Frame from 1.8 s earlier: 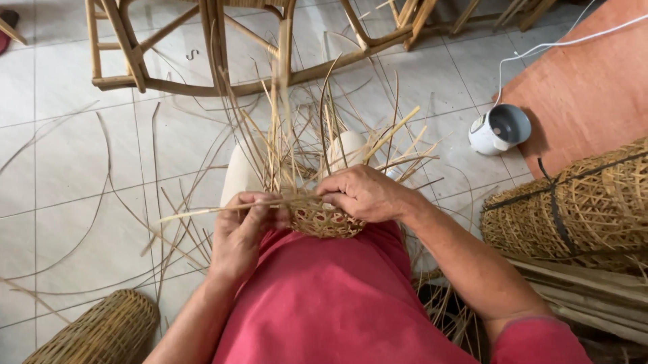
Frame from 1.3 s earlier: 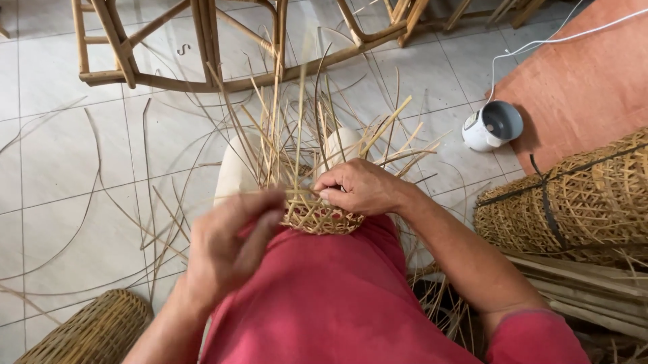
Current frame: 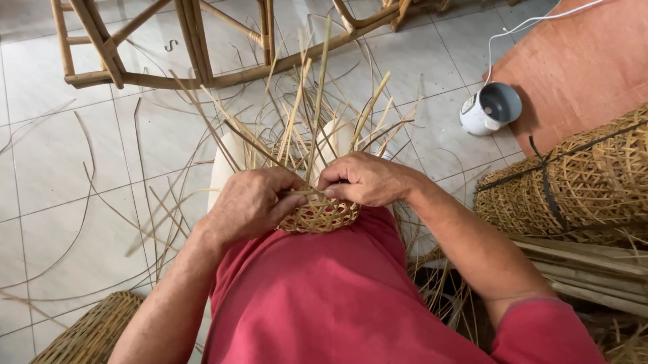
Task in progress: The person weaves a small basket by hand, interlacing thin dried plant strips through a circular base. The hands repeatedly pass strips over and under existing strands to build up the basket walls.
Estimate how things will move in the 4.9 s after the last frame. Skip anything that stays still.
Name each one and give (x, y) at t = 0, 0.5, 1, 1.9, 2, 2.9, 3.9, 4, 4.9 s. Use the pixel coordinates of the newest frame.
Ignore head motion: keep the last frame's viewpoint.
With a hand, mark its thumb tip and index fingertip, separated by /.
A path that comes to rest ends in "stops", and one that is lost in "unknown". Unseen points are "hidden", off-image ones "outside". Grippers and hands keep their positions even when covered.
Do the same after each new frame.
right hand: (322, 192)/(329, 201) (326, 190)/(326, 204) (332, 190)/(319, 202) (343, 203)/(336, 189) (336, 212)/(330, 189) (358, 200)/(347, 170) (318, 180)/(308, 176) (310, 173)/(303, 157) (332, 177)/(329, 170)

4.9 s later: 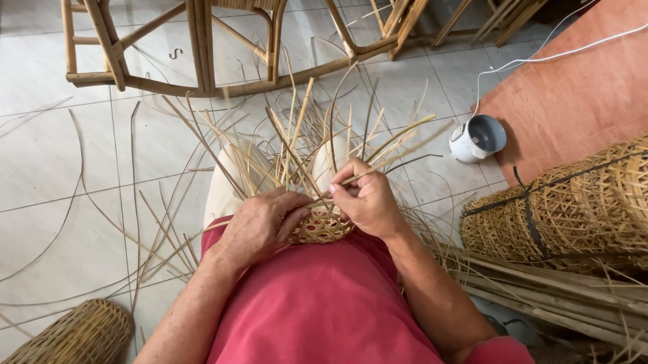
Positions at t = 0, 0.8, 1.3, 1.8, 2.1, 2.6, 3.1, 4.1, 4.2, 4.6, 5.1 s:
small unfinished woven basket: (320, 218) (317, 222) (320, 220) (320, 220) (318, 220) (318, 219) (320, 218) (312, 205) (324, 213) stops
left hand: (309, 208)/(310, 205) (311, 211)/(314, 205) (310, 207)/(311, 211) (310, 206)/(314, 205) (308, 205)/(316, 204) (305, 205)/(313, 203) (305, 208)/(309, 204) (284, 212)/(274, 214) (312, 205)/(313, 200) (313, 210)/(311, 205) (311, 209)/(309, 211)
right hand: (334, 190)/(331, 184) (329, 210)/(328, 213) (337, 213)/(332, 207) (335, 217)/(331, 204) (330, 213)/(325, 199) (333, 240)/(319, 218) (330, 250)/(318, 218) (300, 224)/(285, 216) (365, 181)/(372, 170) (341, 209)/(325, 188) (373, 196)/(366, 167)

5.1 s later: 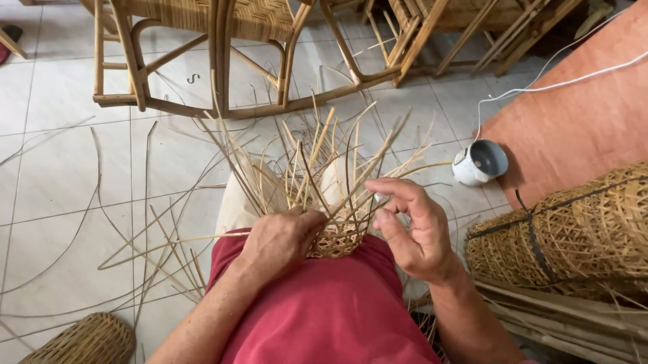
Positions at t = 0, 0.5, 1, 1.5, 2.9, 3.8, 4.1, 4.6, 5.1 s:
small unfinished woven basket: (332, 231) (332, 230) (327, 235) (326, 236) (322, 233) (316, 232) (313, 233) (323, 227) (326, 231)
left hand: (321, 224)/(318, 227) (321, 225)/(317, 227) (322, 225)/(318, 231) (318, 230)/(316, 223) (308, 208)/(313, 207) (269, 250)/(261, 252) (272, 256)/(258, 268) (308, 186)/(298, 148) (310, 210)/(321, 212)
right hand: (381, 212)/(374, 185) (375, 207)/(367, 174) (350, 231)/(330, 203) (343, 219)/(319, 210) (327, 221)/(321, 224) (325, 224)/(317, 229) (325, 228)/(316, 229) (334, 226)/(332, 232) (327, 222)/(333, 228)

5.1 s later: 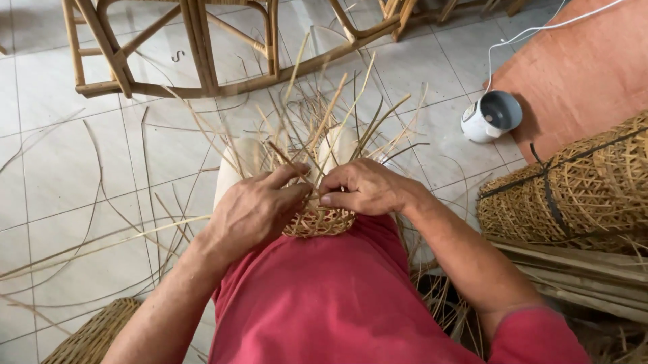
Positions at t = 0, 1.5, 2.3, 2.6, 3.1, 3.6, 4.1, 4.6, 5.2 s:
left hand: (296, 192)/(310, 193) (302, 213)/(302, 210) (307, 200)/(309, 191) (308, 213)/(309, 197) (307, 226)/(310, 205) (305, 223)/(306, 206) (306, 224)/(308, 206) (305, 223)/(306, 205) (302, 223)/(303, 200)
right hand: (318, 202)/(327, 208) (317, 200)/(319, 209) (318, 196)/(321, 204) (319, 194)/(324, 206) (314, 203)/(329, 213) (325, 206)/(315, 196) (327, 228)/(327, 207) (328, 224)/(311, 190) (376, 207)/(377, 191)

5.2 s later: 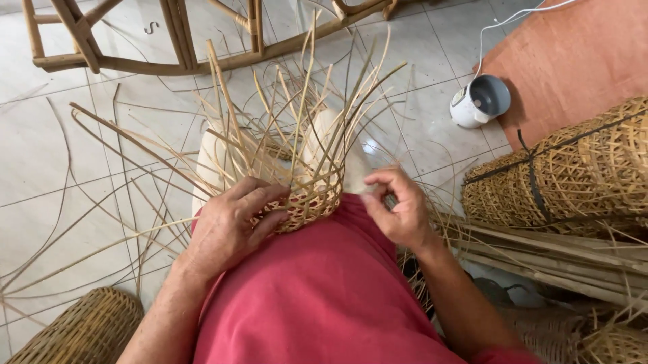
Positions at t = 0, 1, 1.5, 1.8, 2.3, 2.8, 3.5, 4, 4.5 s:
small unfinished woven basket: (302, 198) (302, 206) (305, 207) (304, 206) (313, 162) (302, 153) (307, 198) (294, 206) (293, 208)
left hand: (286, 213)/(287, 189) (292, 216)/(298, 197) (292, 218)/(299, 201) (295, 216)/(299, 200) (302, 244)/(319, 228) (283, 227)/(308, 229) (291, 217)/(289, 190) stops
right hand: (364, 196)/(365, 179) (323, 209)/(312, 185) (321, 210)/(314, 190) (326, 210)/(315, 188) (396, 143)/(346, 134) (396, 129)/(345, 122) (352, 197)/(362, 170) (310, 211)/(310, 187) (312, 212)/(311, 192)

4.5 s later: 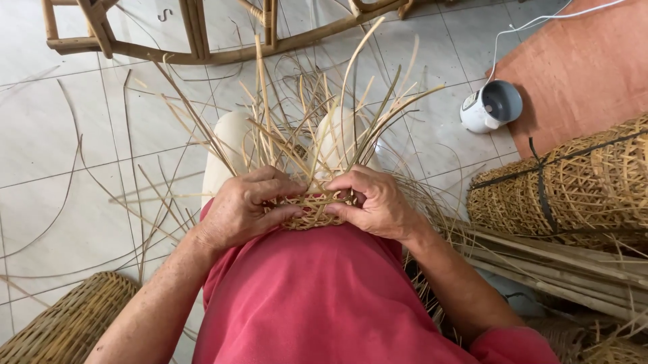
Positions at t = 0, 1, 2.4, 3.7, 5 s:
small unfinished woven basket: (308, 203) (312, 198) (305, 148) (313, 193) (320, 199)
left hand: (303, 211)/(304, 189) (308, 207)/(309, 191) (315, 221)/(333, 218) (312, 185)/(321, 172) (317, 193)/(316, 187)
right hand: (325, 208)/(326, 188) (334, 200)/(343, 185) (375, 151)/(354, 130) (352, 175)/(337, 138) (337, 181)/(341, 192)

